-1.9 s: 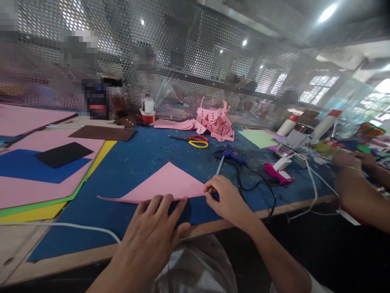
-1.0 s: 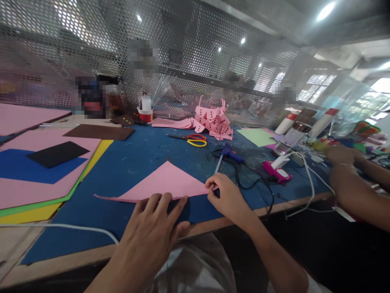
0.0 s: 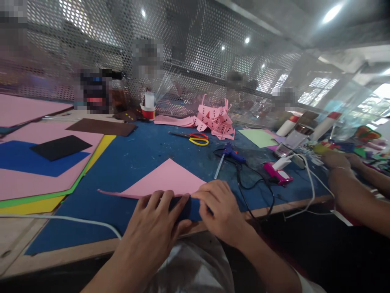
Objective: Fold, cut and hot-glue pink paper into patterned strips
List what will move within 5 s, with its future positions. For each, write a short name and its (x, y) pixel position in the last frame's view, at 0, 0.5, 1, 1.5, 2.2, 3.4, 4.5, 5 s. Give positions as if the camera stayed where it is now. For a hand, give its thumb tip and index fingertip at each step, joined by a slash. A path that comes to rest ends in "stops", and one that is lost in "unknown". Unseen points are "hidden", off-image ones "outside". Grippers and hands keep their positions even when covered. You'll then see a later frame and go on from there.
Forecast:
left hand: (186, 217)/(188, 196) (185, 216)/(185, 197) (184, 222)/(180, 199) (182, 226)/(176, 199) (179, 229)/(175, 201) (172, 230)/(167, 200) (167, 233)/(160, 202) (166, 233)/(162, 202)

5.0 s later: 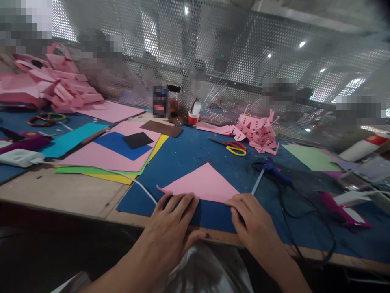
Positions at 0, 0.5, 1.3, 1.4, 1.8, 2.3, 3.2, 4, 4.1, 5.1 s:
left hand: (203, 231)/(201, 200) (198, 228)/(192, 197) (194, 226)/(193, 197) (193, 225)/(193, 197) (188, 224)/(192, 197) (201, 225)/(200, 198) (209, 225)/(210, 200) (208, 227)/(210, 200) (208, 227)/(210, 199) (201, 209)/(207, 198)
right hand: (236, 209)/(225, 205) (236, 210)/(226, 206) (236, 209)/(226, 205) (236, 209)/(226, 205) (236, 210)/(226, 205) (235, 210)/(224, 206) (243, 211)/(232, 206) (258, 211)/(248, 207) (259, 210)/(249, 206) (247, 204)/(245, 202)

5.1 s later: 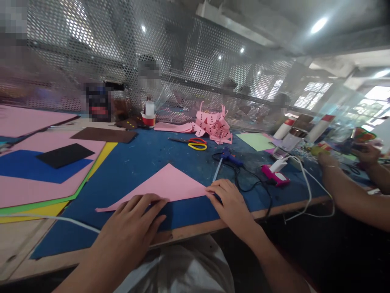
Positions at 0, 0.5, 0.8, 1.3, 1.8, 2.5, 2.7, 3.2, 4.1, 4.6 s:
left hand: (163, 214)/(170, 200) (163, 201)/(173, 196) (164, 200)/(168, 199) (162, 198)/(162, 203) (163, 197)/(164, 199) (154, 197)/(153, 200) (156, 197)/(153, 200) (155, 195)/(147, 198) (146, 195)/(142, 197) (140, 195)/(136, 196)
right hand: (209, 193)/(207, 192) (195, 197)/(194, 196) (195, 196)/(195, 198) (197, 193)/(195, 196) stops

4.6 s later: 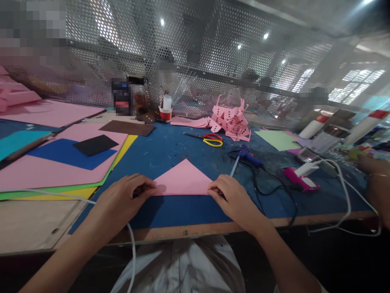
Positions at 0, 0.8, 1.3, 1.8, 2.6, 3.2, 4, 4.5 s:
left hand: (156, 188)/(153, 189) (152, 189)/(152, 187) (149, 188)/(150, 188) (148, 189)/(150, 189) (145, 189)/(146, 189) (142, 190)/(144, 190) (136, 191)/(143, 190) (148, 193)/(157, 190)

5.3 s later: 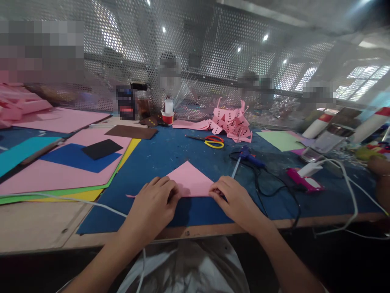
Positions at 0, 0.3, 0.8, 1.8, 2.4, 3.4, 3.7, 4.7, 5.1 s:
left hand: (177, 192)/(177, 196) (178, 190)/(178, 194) (177, 190)/(178, 194) (179, 191)/(180, 192) (179, 191)/(180, 192) (178, 192)/(183, 193) (179, 192)/(193, 192) (193, 215)/(197, 196) (192, 214)/(196, 197)

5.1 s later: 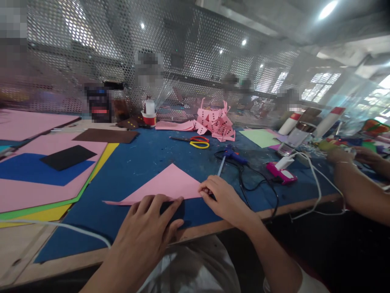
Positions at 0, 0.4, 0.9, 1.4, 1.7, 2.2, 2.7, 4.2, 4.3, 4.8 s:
left hand: (179, 219)/(182, 200) (179, 219)/(182, 200) (179, 218)/(182, 200) (180, 219)/(183, 200) (179, 219)/(182, 200) (179, 218)/(182, 200) (179, 218)/(183, 200) (172, 226)/(170, 201) (172, 228)/(170, 201) (171, 229)/(170, 202)
right hand: (204, 192)/(201, 194) (206, 192)/(202, 193) (209, 190)/(207, 192) (212, 190)/(210, 191) (213, 190)/(211, 191) (218, 190)/(213, 191) (218, 191)/(211, 190) (197, 206)/(181, 202) stops

